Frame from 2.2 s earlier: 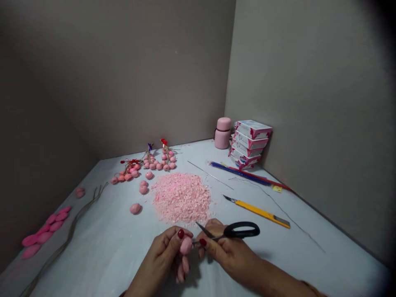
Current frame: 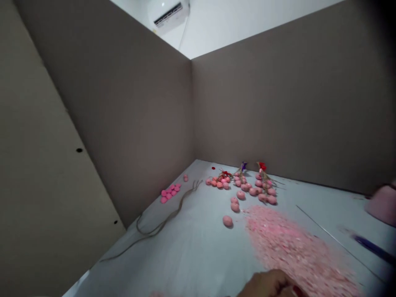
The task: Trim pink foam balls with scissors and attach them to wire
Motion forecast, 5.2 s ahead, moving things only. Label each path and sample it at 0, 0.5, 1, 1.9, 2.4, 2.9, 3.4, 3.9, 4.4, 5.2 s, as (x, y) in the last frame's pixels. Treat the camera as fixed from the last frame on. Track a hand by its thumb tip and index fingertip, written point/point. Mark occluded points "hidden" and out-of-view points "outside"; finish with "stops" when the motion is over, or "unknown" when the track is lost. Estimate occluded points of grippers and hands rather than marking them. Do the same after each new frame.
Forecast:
pink foam ball: hidden hidden (284, 293) hidden hidden hidden hidden outside outside outside

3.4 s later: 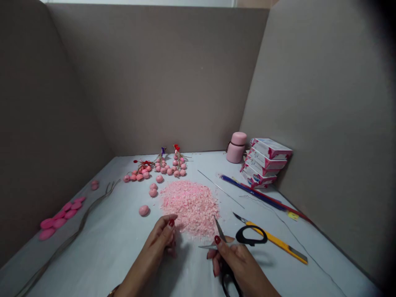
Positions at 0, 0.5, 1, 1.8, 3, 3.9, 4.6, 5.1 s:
black-handled scissors: (228, 245) (238, 244) (236, 247) (228, 272) (231, 249) (224, 250) (228, 251) (231, 248)
pink foam ball: hidden (186, 245) (187, 251) (193, 264) (197, 249) (195, 253) (195, 248) (199, 248)
left hand: (175, 221)/(179, 218) (197, 257)/(193, 245) (199, 257)/(193, 244) (196, 260)/(194, 265) (201, 261)/(202, 245) (199, 254)/(199, 253) (197, 250)/(200, 244) (200, 263)/(202, 241)
right hand: (216, 234)/(207, 259) (224, 233)/(222, 266) (222, 238)/(219, 265) (210, 267)/(208, 282) (216, 240)/(213, 273) (212, 240)/(208, 268) (211, 243)/(209, 270) (214, 240)/(209, 265)

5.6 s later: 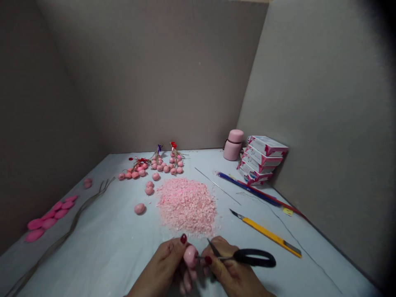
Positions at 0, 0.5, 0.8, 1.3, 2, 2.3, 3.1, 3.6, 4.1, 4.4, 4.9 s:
black-handled scissors: (229, 258) (228, 257) (227, 249) (232, 267) (230, 256) (230, 254) (225, 246) (222, 247) (228, 241) (230, 242) (234, 240)
pink foam ball: (191, 256) (193, 255) (193, 249) (191, 261) (193, 252) (193, 250) (175, 250) (178, 256) (178, 243) (177, 237) (186, 245)
left hand: (190, 235)/(194, 264) (193, 241)/(196, 253) (195, 249)/(195, 238) (194, 239)/(194, 270) (194, 249)/(198, 237) (196, 253)/(198, 237) (183, 230)/(182, 248) (193, 246)/(191, 265) (178, 233)/(178, 234) (182, 232)/(186, 222) (190, 249)/(191, 240)
right hand: (207, 255)/(205, 277) (206, 254)/(204, 269) (210, 242)/(207, 265) (204, 263)/(202, 278) (207, 250)/(207, 272) (209, 249)/(208, 270) (209, 238)/(204, 266) (207, 240)/(203, 270) (214, 228)/(208, 256) (214, 231)/(207, 256) (218, 229)/(215, 259)

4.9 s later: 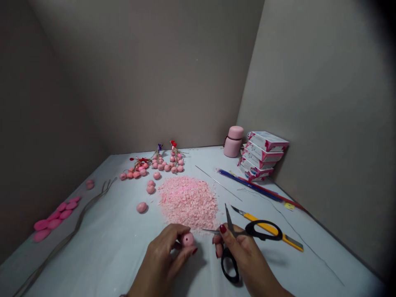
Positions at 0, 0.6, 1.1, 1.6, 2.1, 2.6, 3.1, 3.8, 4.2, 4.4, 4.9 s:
black-handled scissors: (235, 235) (237, 261) (231, 239) (232, 238) (235, 238) (238, 258) (236, 260) (226, 254) (228, 241) (229, 245) (230, 251)
pink foam ball: (187, 241) (191, 243) (183, 247) (178, 233) (187, 243) (190, 241) (193, 242) (194, 256) (197, 245) (194, 245) (194, 248)
left hand: (191, 245)/(192, 236) (193, 252)/(198, 239) (196, 243)/(201, 241) (185, 226)/(186, 224) (188, 233)/(192, 250) (189, 230)/(194, 236) (194, 239)/(195, 237) (198, 241)/(194, 260) (195, 256)/(200, 234) (198, 251)/(200, 242) (195, 246)/(200, 239)
right hand: (219, 224)/(216, 254) (217, 253)/(216, 269) (215, 231)/(209, 258) (216, 226)/(212, 257) (218, 228)/(212, 250) (215, 249)/(213, 272) (214, 252)/(214, 269) (207, 249)/(206, 273) (213, 233)/(208, 264) (211, 238)/(209, 268) (210, 244)/(207, 268)

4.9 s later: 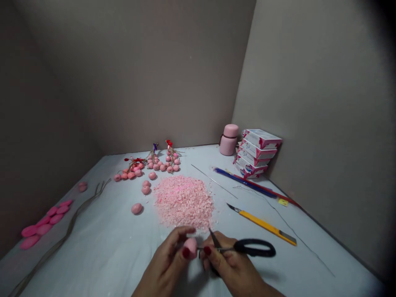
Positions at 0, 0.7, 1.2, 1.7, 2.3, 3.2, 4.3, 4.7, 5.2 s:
black-handled scissors: (226, 249) (228, 260) (226, 249) (224, 245) (224, 249) (216, 245) (226, 227) stops
pink foam ball: (191, 247) (188, 258) (190, 247) (192, 246) (190, 249) hidden (166, 248) (167, 242) (170, 233)
left hand: (191, 246)/(196, 239) (189, 234)/(192, 266) (190, 244)/(194, 231) (195, 256)/(195, 232) (191, 243)/(198, 241) (193, 248)/(196, 262) (171, 221)/(183, 232) (180, 240)/(182, 233) (179, 235)/(176, 230)
right hand: (206, 243)/(204, 267) (200, 256)/(197, 277) (204, 243)/(205, 266) (206, 240)/(207, 267) (204, 245)/(206, 266) (200, 240)/(199, 263) (216, 216)/(210, 243) (214, 218)/(210, 244) (212, 218)/(209, 244)

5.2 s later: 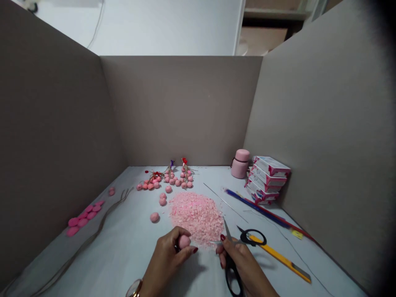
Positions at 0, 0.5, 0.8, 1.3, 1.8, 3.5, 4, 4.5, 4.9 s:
black-handled scissors: (232, 243) (231, 243) (231, 243) (229, 241) (227, 241) hidden hidden hidden (232, 272)
pink foam ball: (184, 242) (183, 242) (184, 239) (184, 237) (184, 230) (200, 252) (200, 258) (201, 259) (197, 266)
left hand: (192, 245)/(189, 240) (193, 245)/(192, 236) (191, 242)/(189, 237) (188, 243)/(185, 231) (186, 234)/(186, 222) (203, 255)/(203, 246) (201, 264)/(206, 248) (202, 265)/(207, 254) (198, 245)/(205, 268)
right hand: (223, 232)/(219, 258) (220, 233)/(218, 262) (222, 233)/(217, 259) (222, 233)/(212, 257) (219, 235)/(218, 266) unknown

